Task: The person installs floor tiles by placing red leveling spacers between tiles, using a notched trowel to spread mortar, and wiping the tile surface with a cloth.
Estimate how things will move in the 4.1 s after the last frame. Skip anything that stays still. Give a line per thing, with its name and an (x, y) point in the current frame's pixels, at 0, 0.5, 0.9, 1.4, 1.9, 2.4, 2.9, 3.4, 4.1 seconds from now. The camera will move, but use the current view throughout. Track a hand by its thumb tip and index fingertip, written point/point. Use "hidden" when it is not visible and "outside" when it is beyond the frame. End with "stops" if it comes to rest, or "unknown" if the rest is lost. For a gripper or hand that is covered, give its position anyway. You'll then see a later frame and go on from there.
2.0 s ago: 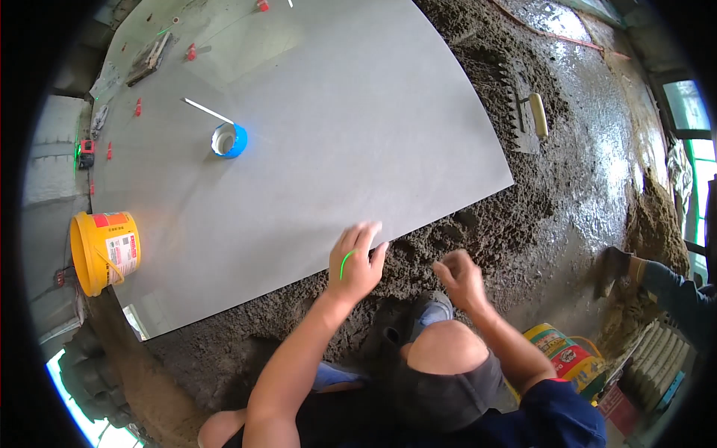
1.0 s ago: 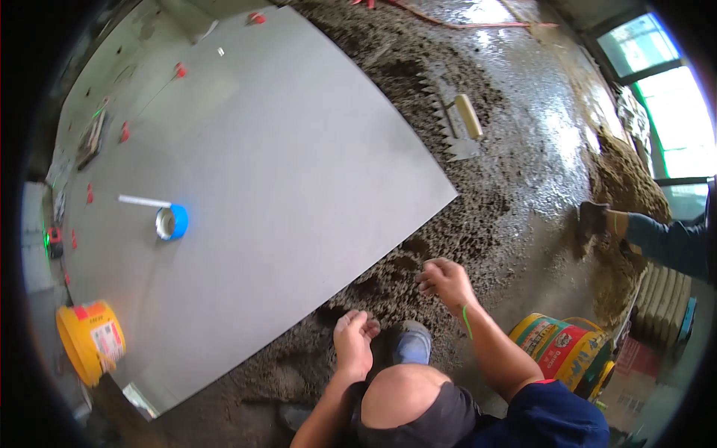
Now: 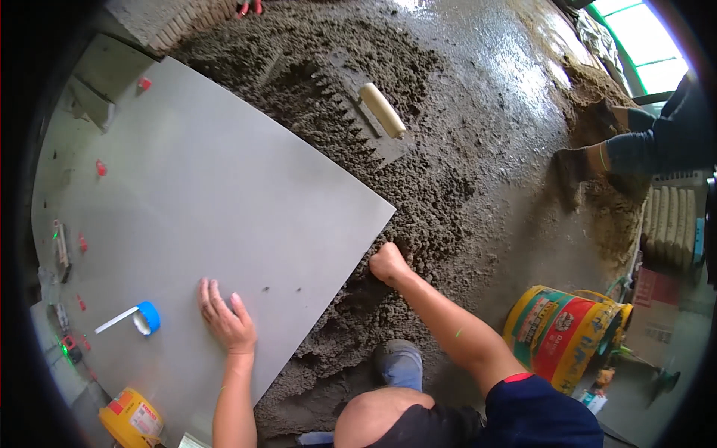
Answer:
left hand: (229, 297)/(210, 282) (254, 352)/(227, 331) (256, 346)/(227, 326) (288, 374)/(248, 349) (286, 370)/(246, 344) (292, 365)/(254, 339) (291, 383)/(235, 372) (270, 370)/(230, 356) (268, 364)/(244, 336)
right hand: (370, 260)/(372, 263) (366, 281)/(362, 283) (372, 276)/(362, 278) (355, 295)/(355, 298) (359, 313)/(363, 313) (325, 330)/(316, 328) (305, 369)/(263, 346) (294, 336)/(257, 320) (303, 329)/(256, 308)

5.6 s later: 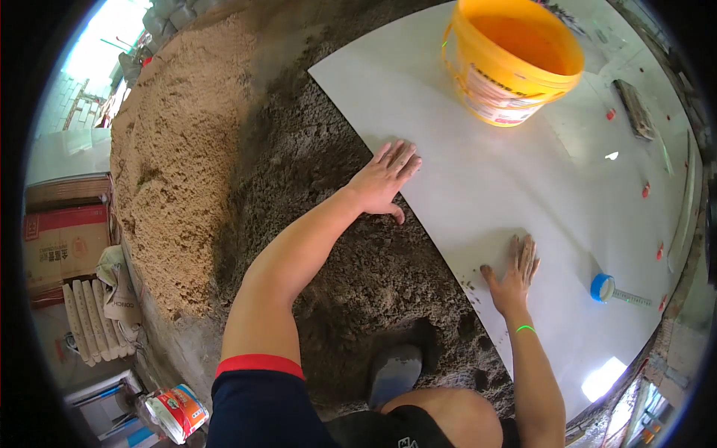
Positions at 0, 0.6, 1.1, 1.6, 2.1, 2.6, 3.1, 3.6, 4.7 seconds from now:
left hand: (402, 216)/(418, 158) (358, 157)/(363, 103) (357, 142)/(361, 97) (321, 79)/(309, 94) (334, 63)/(318, 62) (351, 66)/(334, 85) (368, 52)/(353, 60) (378, 52)/(358, 54) (348, 128)/(345, 105)
right hand: (484, 268)/(518, 236) (433, 176)/(449, 136) (422, 156)/(437, 118) (414, 160)/(429, 123) (413, 160)/(430, 123) (416, 161)/(430, 123) (409, 161)/(425, 126) (402, 159)/(421, 127) (511, 339)/(512, 324)

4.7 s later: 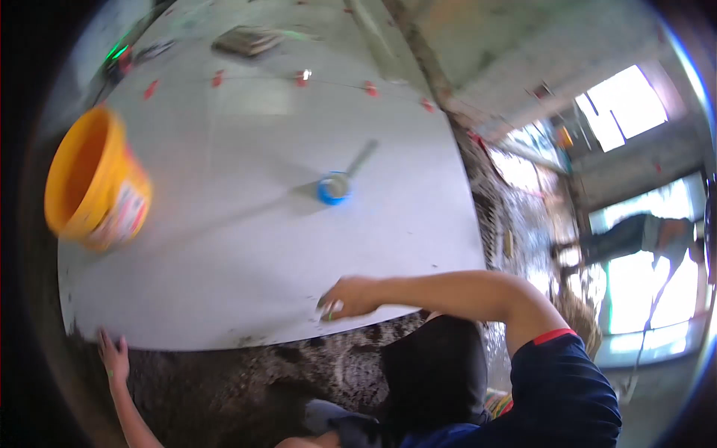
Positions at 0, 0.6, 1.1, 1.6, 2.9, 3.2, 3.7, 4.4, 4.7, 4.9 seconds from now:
notched trowel with cream handle: (504, 243) (504, 243) (497, 241) (512, 289) stops
left hand: (119, 341)/(102, 329) (247, 303)/(235, 272) (458, 296)/(446, 263) (373, 235)/(372, 210) (392, 213)/(389, 188) (391, 213)/(389, 186) (386, 216)/(381, 186) (392, 224)/(381, 193) (393, 229)/(381, 198) (394, 235)/(380, 204)

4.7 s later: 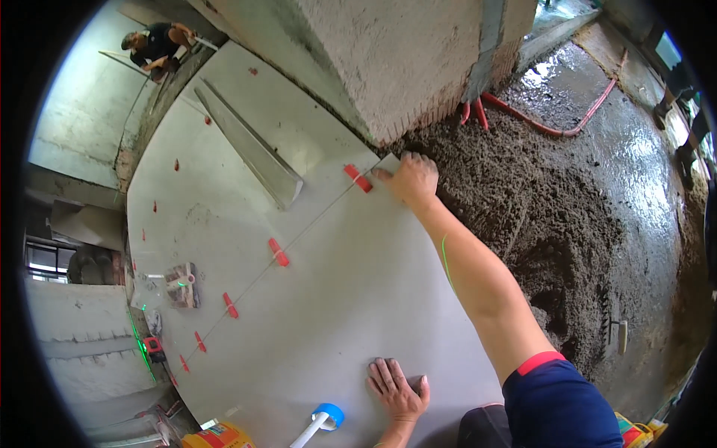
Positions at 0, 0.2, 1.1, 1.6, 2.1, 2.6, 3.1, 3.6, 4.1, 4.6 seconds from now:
left hand: (424, 377)/(390, 361) (429, 379)/(396, 362) (420, 373)/(390, 355) (415, 373)/(385, 355) (414, 371)/(385, 353) (411, 371)/(382, 352) (416, 368)/(384, 352) (463, 416)/(458, 398) (302, 429)/(286, 431) (209, 355)/(194, 356)
right hand: (376, 173)/(405, 163) (383, 170)/(411, 174) (435, 223)/(458, 231) (453, 253)/(478, 260) (500, 309)/(527, 297) (489, 286)/(522, 270) (479, 269)/(493, 280) (631, 280)/(637, 263) (364, 341)/(359, 315) (264, 351)/(253, 325)

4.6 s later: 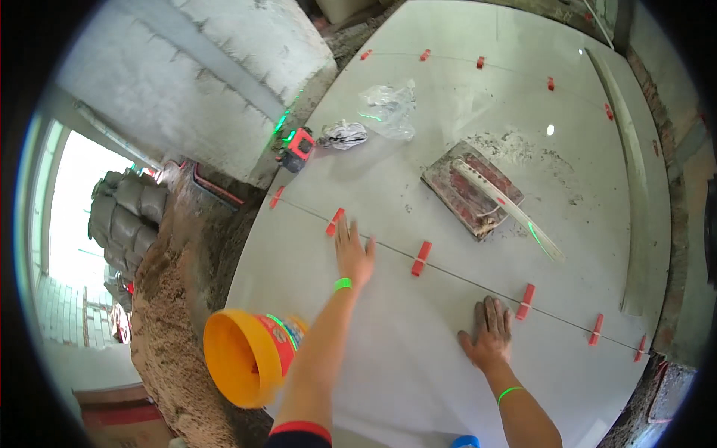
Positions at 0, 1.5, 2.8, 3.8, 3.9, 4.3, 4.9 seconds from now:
dirty white cloth: (343, 134) (381, 231) (417, 167) (554, 192) (600, 239) (435, 202) (562, 251)
rubber tile beater with long pale handle: (474, 190) (482, 187) (530, 421) stops
left hand: (374, 243)/(352, 222) (388, 253)/(373, 235) (431, 183)/(412, 161) (545, 217)/(543, 196) (583, 249)/(587, 228) (454, 223)/(436, 202) (389, 129)/(382, 97)
right hand: (464, 333)/(483, 303) (505, 227)/(520, 220) (578, 265)/(603, 263) (580, 269)/(602, 264) (583, 270)/(603, 265) stops

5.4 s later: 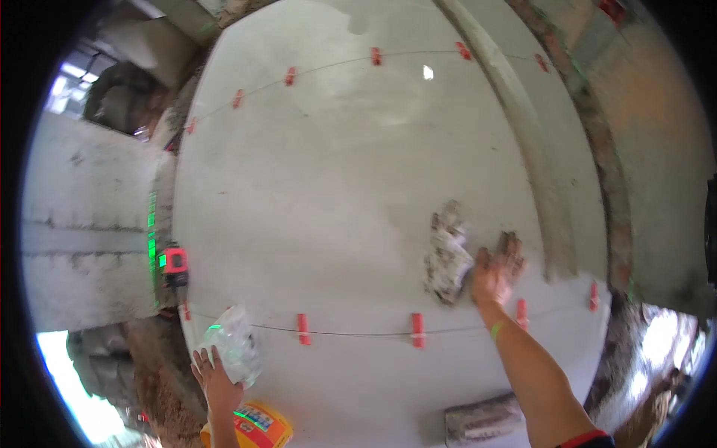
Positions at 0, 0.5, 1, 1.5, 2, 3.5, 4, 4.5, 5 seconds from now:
dirty white cloth: (448, 254) (448, 254) (443, 238) (577, 360) (577, 360) (577, 360) (597, 329) (559, 440) (572, 431)
clear plastic bag: (232, 346) (233, 363) stops
long aluminum straightedge: (523, 123) (523, 123) (523, 123) (523, 123) (572, 199) (505, 304) stops
left hand: (241, 381)/(218, 347) (382, 342)/(355, 325) (375, 339)/(349, 323) (370, 342)/(344, 326) (378, 334)/(350, 317) outside (467, 410)/(464, 389) (450, 407)/(441, 384) outside
right hand: (488, 251)/(511, 237) (475, 252)/(505, 230) (435, 263)/(431, 240) (572, 290)/(583, 274) (596, 305)/(591, 314) (541, 385)/(543, 375) (560, 332)/(585, 312) (543, 441)/(554, 433) (556, 431)/(562, 424)

